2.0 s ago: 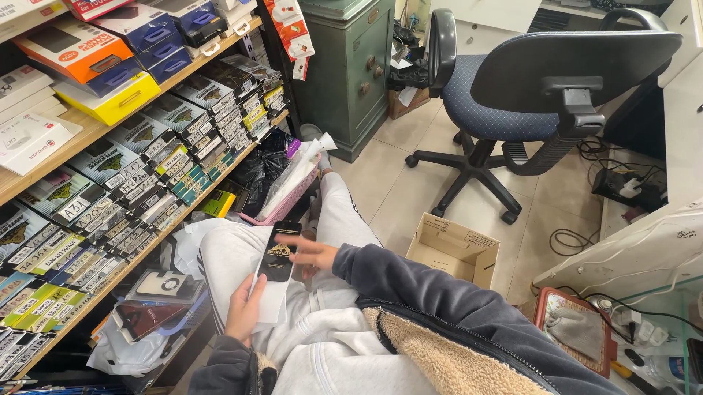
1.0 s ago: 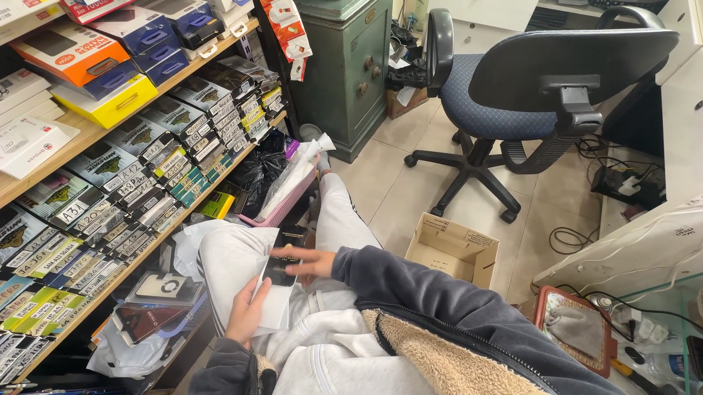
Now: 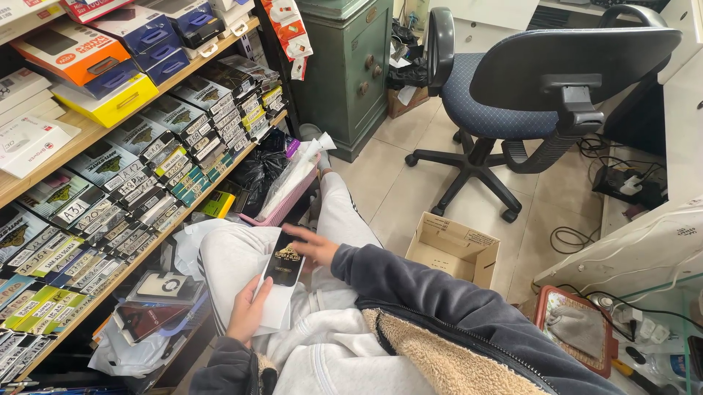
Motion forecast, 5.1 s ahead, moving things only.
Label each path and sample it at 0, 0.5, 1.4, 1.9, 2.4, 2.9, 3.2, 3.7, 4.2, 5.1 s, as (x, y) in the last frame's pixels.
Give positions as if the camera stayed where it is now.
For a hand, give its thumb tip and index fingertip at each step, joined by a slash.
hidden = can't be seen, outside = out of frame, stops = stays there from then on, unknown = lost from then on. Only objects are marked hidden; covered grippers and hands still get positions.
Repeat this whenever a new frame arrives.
black screen protector with gold logo: (287, 258) (290, 251) (303, 218) (298, 230) (296, 232) (295, 238) (285, 246) hidden hidden hidden
white translucent sleeve: (275, 305) (282, 303) (286, 288) (285, 286) (285, 285) (284, 284) (279, 284) (285, 276) (400, 193) (437, 296)
left hand: (269, 285)/(268, 276) (273, 280)/(274, 275) (278, 279)/(278, 283) (273, 277)/(278, 277) (272, 276)/(278, 276) (274, 275)/(274, 273) (273, 271)/(268, 271) (270, 270)/(274, 268) (268, 272)/(284, 267) (279, 261)/(291, 260)
right hand: (295, 245)/(285, 226) (295, 246)/(297, 242) (310, 217)/(310, 218) (302, 232)/(301, 229) (301, 236)/(300, 233) (304, 236)/(303, 217) (296, 256)/(287, 236) (301, 254)/(292, 237) (418, 194)/(420, 187) (452, 294)/(454, 293)

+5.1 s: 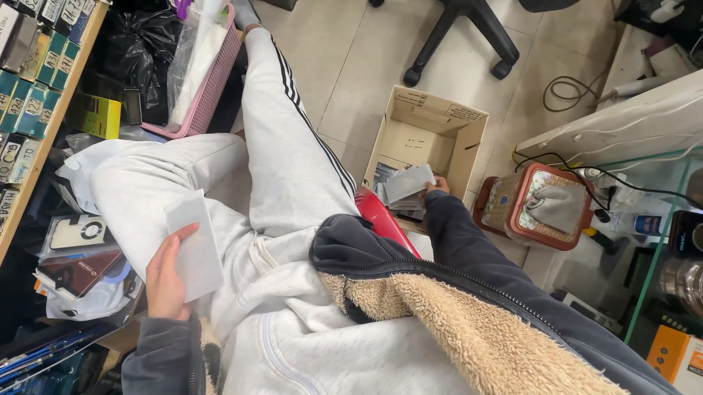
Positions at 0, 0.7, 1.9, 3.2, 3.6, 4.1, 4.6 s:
white translucent sleeve: (194, 247) (175, 273) (193, 270) (123, 150) (118, 143) (131, 191) (152, 208)
black screen protector with gold logo: hidden hidden hidden (110, 84) (137, 84) (140, 105) (160, 144)
left hand: (174, 237)/(196, 225) (168, 278)/(147, 245) (168, 279)/(171, 251) (106, 155)/(119, 151) (99, 147)/(118, 140) (116, 202)/(124, 189) (137, 219)/(142, 206)
right hand: (424, 180)/(427, 178) (373, 98)/(372, 87) (178, 209)/(192, 218) (113, 79)/(110, 79) (146, 86)/(145, 91) (153, 92)/(140, 101) (165, 125)/(164, 123)

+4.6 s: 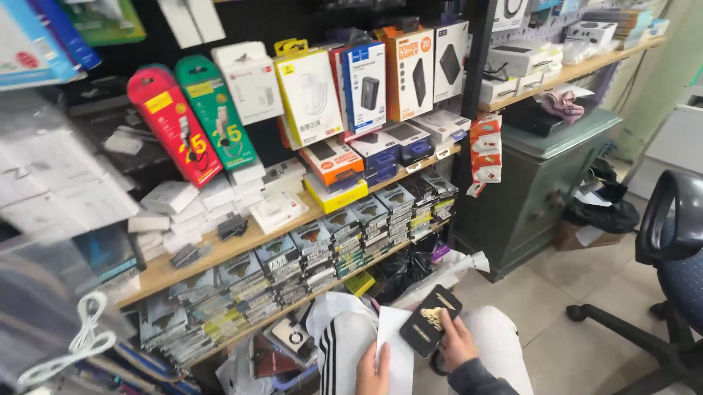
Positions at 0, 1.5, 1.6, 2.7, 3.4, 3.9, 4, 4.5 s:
white translucent sleeve: (394, 349) (386, 364) (386, 366) (383, 365) stops
black screen protector with gold logo: (431, 320) (412, 336) (411, 337) (411, 338) (407, 336) stops
right hand: (446, 315)/(437, 311) (406, 356)/(396, 338) (415, 345)/(409, 324) (403, 368)/(392, 351) (410, 356)/(400, 342) (402, 386)/(389, 358) (403, 387)/(389, 372) (415, 347)/(414, 321)

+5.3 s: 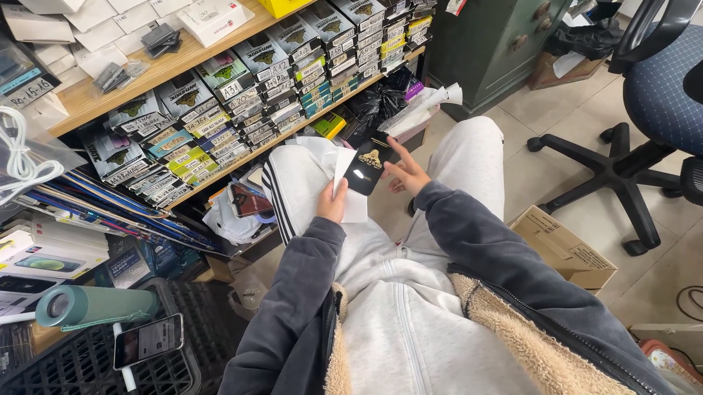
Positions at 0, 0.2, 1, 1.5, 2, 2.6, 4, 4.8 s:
open cardboard box: (560, 252) (560, 252) (560, 252) (560, 252) (560, 252) (560, 252) (560, 252) (529, 235)
left hand: (347, 179)/(344, 177) (342, 178)/(341, 177) (350, 182)/(347, 180) (347, 182)/(346, 181) (350, 182)/(349, 181) (352, 182)/(352, 184) (348, 181)/(349, 182) (355, 176)/(362, 187)
right hand: (386, 165)/(388, 141) (373, 191)/(361, 178) (380, 172)/(383, 146) (371, 192)/(358, 185) (371, 189)/(361, 170) (376, 179)/(369, 157) (372, 189)/(360, 182) (479, 199)/(502, 196)

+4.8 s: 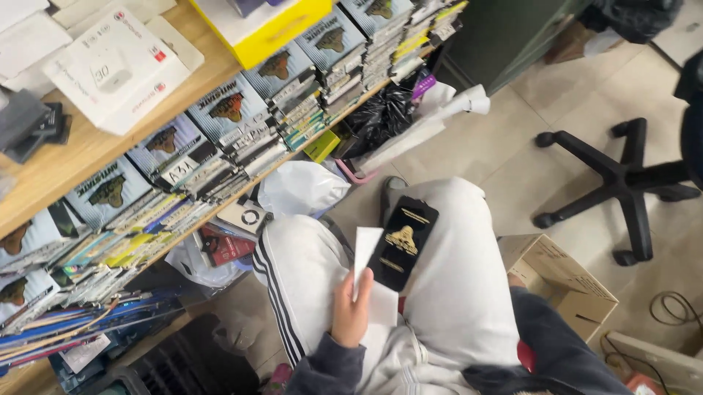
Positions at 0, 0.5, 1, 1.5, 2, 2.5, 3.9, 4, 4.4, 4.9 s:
white translucent sleeve: (373, 280) (369, 277) (355, 186) (359, 188) (356, 189) (352, 187) (365, 191) (369, 196) (380, 198) (384, 202)
black screen protector with gold logo: (402, 242) (396, 240) (383, 143) (387, 149) (383, 153) (375, 150) (390, 150) (393, 150) (431, 121) (421, 126)
open cardboard box: (552, 291) (492, 218) (498, 216) (506, 214) stops
left hand: (369, 275)/(376, 279) (364, 271)/(374, 268) (349, 181)/(353, 178) (352, 187)/(357, 179) (352, 184)/(354, 177) (346, 186)/(346, 178) (362, 187)/(366, 183) (367, 189)/(369, 187) (372, 188)/(375, 189) (376, 194)/(378, 193)
right hand: (498, 240)/(525, 236) (471, 211)/(483, 198) (456, 119)/(462, 88) (382, 190)/(365, 179) (406, 143)/(421, 99) (381, 182)/(360, 169) (405, 149)/(400, 138) (407, 145)/(399, 139) (447, 127)/(445, 122) (436, 130)/(434, 119)

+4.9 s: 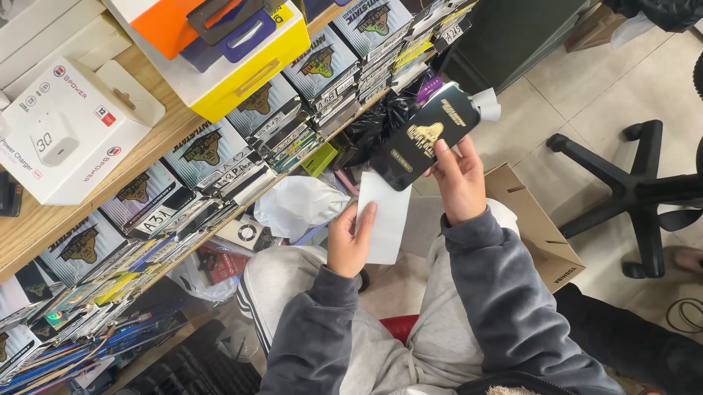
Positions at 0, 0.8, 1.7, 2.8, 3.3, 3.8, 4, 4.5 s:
white translucent sleeve: (382, 217) (388, 225) (386, 224) (381, 219) (387, 223) (405, 214) (413, 208) (424, 215)
black screen protector with gold logo: (424, 136) (430, 134) (414, 149) hidden hidden hidden hidden hidden
left hand: (373, 210)/(376, 206) (382, 211)/(381, 202) (378, 208)/(381, 210) (374, 199)/(375, 207) (380, 203)/(383, 214) (400, 195)/(400, 209) (410, 191)/(410, 206) (419, 207)/(416, 210)
right hand: (441, 141)/(439, 128) (446, 146)/(446, 130) (434, 148)/(426, 134) (394, 188)/(391, 183) (527, 178)/(524, 178) (490, 250)/(500, 252) (483, 234)/(501, 238) (484, 228)/(509, 240)

